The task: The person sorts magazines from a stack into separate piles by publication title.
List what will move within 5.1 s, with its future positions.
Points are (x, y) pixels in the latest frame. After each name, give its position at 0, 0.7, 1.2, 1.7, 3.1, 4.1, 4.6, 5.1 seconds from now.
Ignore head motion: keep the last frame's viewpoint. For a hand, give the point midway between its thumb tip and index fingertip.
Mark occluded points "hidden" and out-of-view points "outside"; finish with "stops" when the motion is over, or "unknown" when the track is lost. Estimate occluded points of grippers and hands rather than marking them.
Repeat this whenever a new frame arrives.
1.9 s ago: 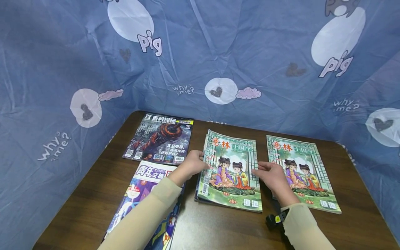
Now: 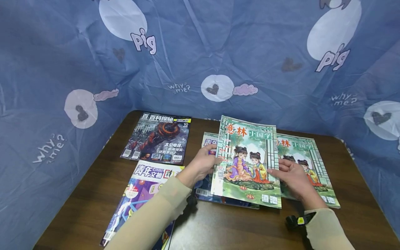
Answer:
green Yilin magazine with two girls on the cover: (248, 160) (269, 161) (287, 164) (296, 167) (300, 168) (299, 169) stops
left hand: (219, 151) (239, 150) (254, 152) (262, 154) (261, 164) (262, 163) (258, 161) (254, 150)
right hand: (267, 162) (285, 163) (302, 168) (312, 169) (320, 169) (325, 171) (321, 166) (304, 157)

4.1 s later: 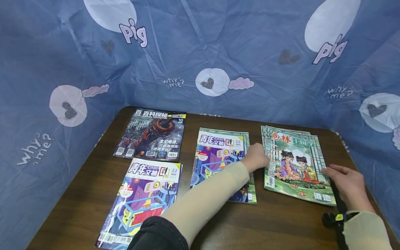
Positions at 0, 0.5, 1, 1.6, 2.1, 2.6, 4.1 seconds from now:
purple Youth Digest magazine: (218, 161) (218, 161) (218, 161) (218, 161) (218, 161) (218, 161) (212, 171)
left hand: (259, 158) (255, 156) (250, 146) (225, 141) (203, 143) (195, 147) (196, 151)
right hand: (320, 165) (317, 159) (300, 152) (283, 148) (266, 148) (256, 152) (243, 156)

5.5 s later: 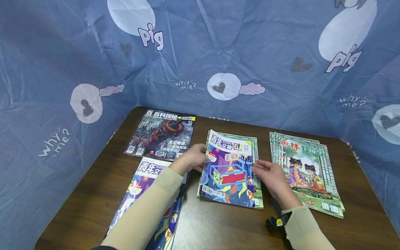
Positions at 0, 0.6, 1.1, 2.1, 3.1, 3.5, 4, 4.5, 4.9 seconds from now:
purple Youth Digest magazine: (228, 169) (228, 167) (229, 165) (217, 172) (186, 193) (174, 202) (166, 207) stops
left hand: (208, 154) (208, 151) (207, 151) (195, 155) (170, 172) (162, 179) (151, 187) (148, 187) (147, 187)
right hand: (249, 161) (249, 162) (247, 163) (235, 171) (207, 191) (194, 199) (186, 204) stops

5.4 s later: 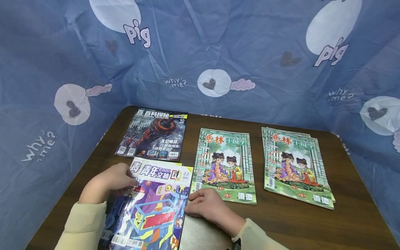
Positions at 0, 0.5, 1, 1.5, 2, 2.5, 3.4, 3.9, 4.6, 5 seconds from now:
purple Youth Digest magazine: (154, 206) (140, 193) stops
left hand: (138, 181) (155, 164) (181, 155) (200, 150) stops
right hand: (185, 200) (197, 186) (216, 168) (235, 156) (245, 155) (247, 155) (246, 157) stops

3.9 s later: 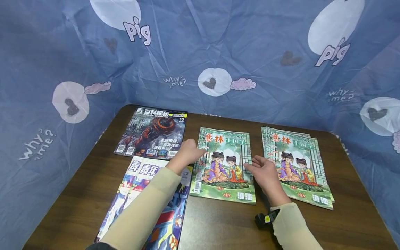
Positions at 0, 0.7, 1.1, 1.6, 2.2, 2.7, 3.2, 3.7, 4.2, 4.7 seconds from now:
green Yilin magazine with two girls on the cover: (224, 164) (224, 163) (224, 162) (224, 161) (226, 155) (234, 155) (249, 157) (273, 161) (292, 167) (301, 169)
left hand: (199, 149) (200, 150) (200, 150) (202, 148) (202, 143) (206, 144) (220, 144) (243, 147) (259, 154) (263, 155)

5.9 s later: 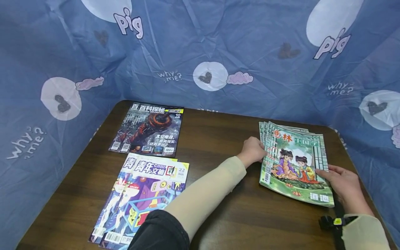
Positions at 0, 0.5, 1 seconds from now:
left hand: (260, 151) (252, 151) (245, 138)
right hand: (315, 165) (319, 165) (314, 156)

